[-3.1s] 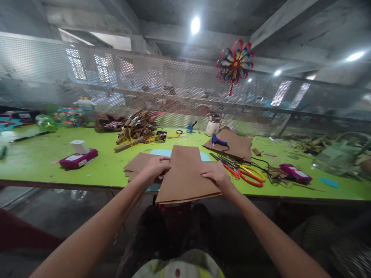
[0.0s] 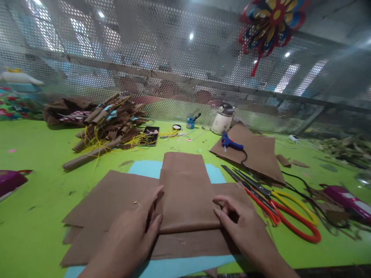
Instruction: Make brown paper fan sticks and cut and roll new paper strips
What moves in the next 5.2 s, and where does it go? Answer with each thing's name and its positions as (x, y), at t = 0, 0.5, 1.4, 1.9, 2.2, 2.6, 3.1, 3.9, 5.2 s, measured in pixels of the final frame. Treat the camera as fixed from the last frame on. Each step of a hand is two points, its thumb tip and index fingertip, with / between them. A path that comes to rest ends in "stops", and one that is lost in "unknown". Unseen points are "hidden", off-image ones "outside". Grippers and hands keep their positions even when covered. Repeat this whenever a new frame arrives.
folded brown paper sheets: (187, 193) (185, 191) (186, 189) (186, 189) (186, 190) (186, 188) (187, 188) (190, 199) (188, 202)
left hand: (160, 214)/(163, 190) (162, 208)/(167, 200) (160, 203)/(166, 197) (161, 203)/(166, 198) (160, 205)/(167, 200) (166, 206)/(167, 204) (179, 216)/(185, 216) (195, 247)/(190, 236) (160, 260)/(163, 234)
right hand: (217, 208)/(214, 202) (217, 211)/(213, 200) (220, 209)/(209, 204) (218, 210)/(208, 206) (218, 209)/(208, 206) (218, 210)/(208, 204) (219, 210)/(208, 204) (200, 261)/(187, 234) (226, 259)/(216, 229)

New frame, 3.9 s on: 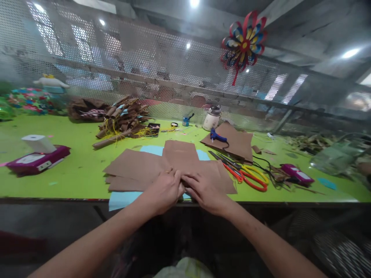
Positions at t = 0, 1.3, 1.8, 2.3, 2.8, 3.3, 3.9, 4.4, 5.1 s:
small red-handled scissors: (230, 169) (230, 169) (230, 169) (230, 169) (231, 168) (229, 157) (211, 156) (218, 164) (218, 178)
left hand: (184, 185)/(181, 184) (163, 188)/(164, 184) (176, 167)/(173, 168) (183, 174)/(185, 163) (184, 170)/(188, 159) (183, 171)/(187, 159) (183, 172)/(186, 159) (183, 171)/(186, 160) (184, 172)/(187, 164)
right hand: (186, 190)/(179, 180) (203, 192)/(198, 181) (202, 192)/(198, 183) (205, 191)/(200, 180) (238, 167)/(235, 168) (236, 162)/(232, 162) (218, 159)/(216, 159) (225, 165)/(218, 164) (226, 182)/(217, 173)

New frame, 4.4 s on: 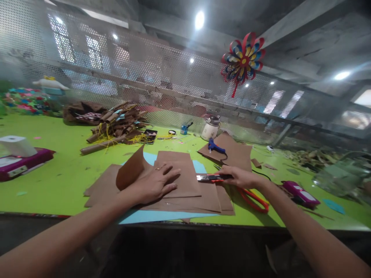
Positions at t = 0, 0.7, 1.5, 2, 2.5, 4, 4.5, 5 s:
small red-handled scissors: (216, 178) (215, 194) (215, 197) (209, 198) (203, 199) (185, 203) (178, 203) (171, 203)
left hand: (176, 185)/(181, 172) (177, 185)/(182, 176) (177, 185)/(182, 176) (176, 184)/(182, 176) (174, 184)/(181, 177) (171, 180)/(177, 174) (168, 177)/(169, 177) (162, 180)/(169, 177)
right hand: (224, 180)/(215, 178) (223, 200)/(214, 189) (224, 203)/(216, 194) (216, 203)/(209, 194) (212, 206)/(205, 197) (193, 210)/(189, 200) (185, 207)/(182, 200) (177, 207)/(175, 201)

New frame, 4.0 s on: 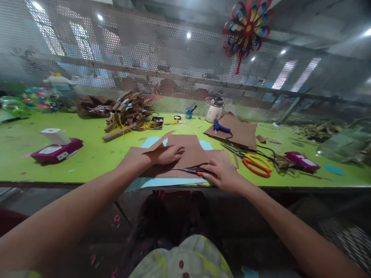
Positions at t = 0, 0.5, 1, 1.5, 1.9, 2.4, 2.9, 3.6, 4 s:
small red-handled scissors: (196, 171) (189, 172) (184, 172) (212, 159) (218, 148) hidden hidden hidden hidden
left hand: (182, 156)/(186, 152) (179, 154)/(180, 154) (174, 157)/(179, 155) (177, 152)/(178, 154) (175, 153)/(177, 155) (175, 152)/(175, 154) stops
right hand: (204, 175)/(199, 170) (197, 173)/(193, 169) (190, 174)/(188, 171) (221, 167)/(214, 159) (221, 152)/(222, 148) (200, 145)/(201, 146) (199, 144)/(200, 141) (196, 139)/(196, 141) (193, 134)/(193, 135)

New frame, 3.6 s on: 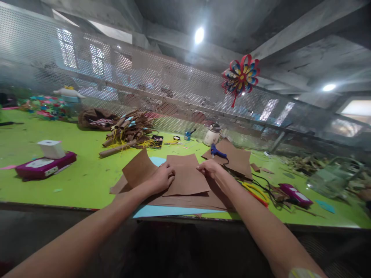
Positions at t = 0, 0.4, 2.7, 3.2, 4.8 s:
folded brown paper sheets: (185, 175) (185, 175) (183, 174) (183, 160) (191, 152)
left hand: (173, 176)/(175, 177) (173, 176)/(173, 177) (180, 163)/(176, 160) (175, 153)/(168, 145) (178, 158)/(176, 146)
right hand: (196, 163)/(196, 165) (194, 157)/(193, 158) (195, 166)/(194, 161) (199, 154)/(195, 154) (203, 163)/(201, 157)

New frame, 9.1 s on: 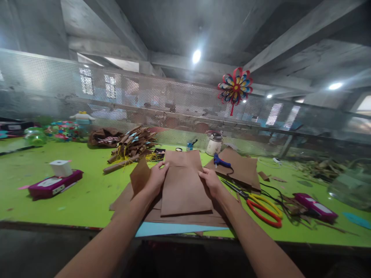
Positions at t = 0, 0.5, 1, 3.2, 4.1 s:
folded brown paper sheets: (185, 183) (185, 182) (188, 182) (187, 194) (185, 196)
left hand: (172, 163)/(170, 165) (173, 169)/(171, 167) (176, 167)/(175, 163) (171, 171)/(172, 171) (177, 173)/(173, 159)
right hand: (197, 174)/(195, 173) (198, 173)/(198, 172) (203, 169)/(201, 164) (205, 175)/(204, 174) (207, 178)/(200, 177)

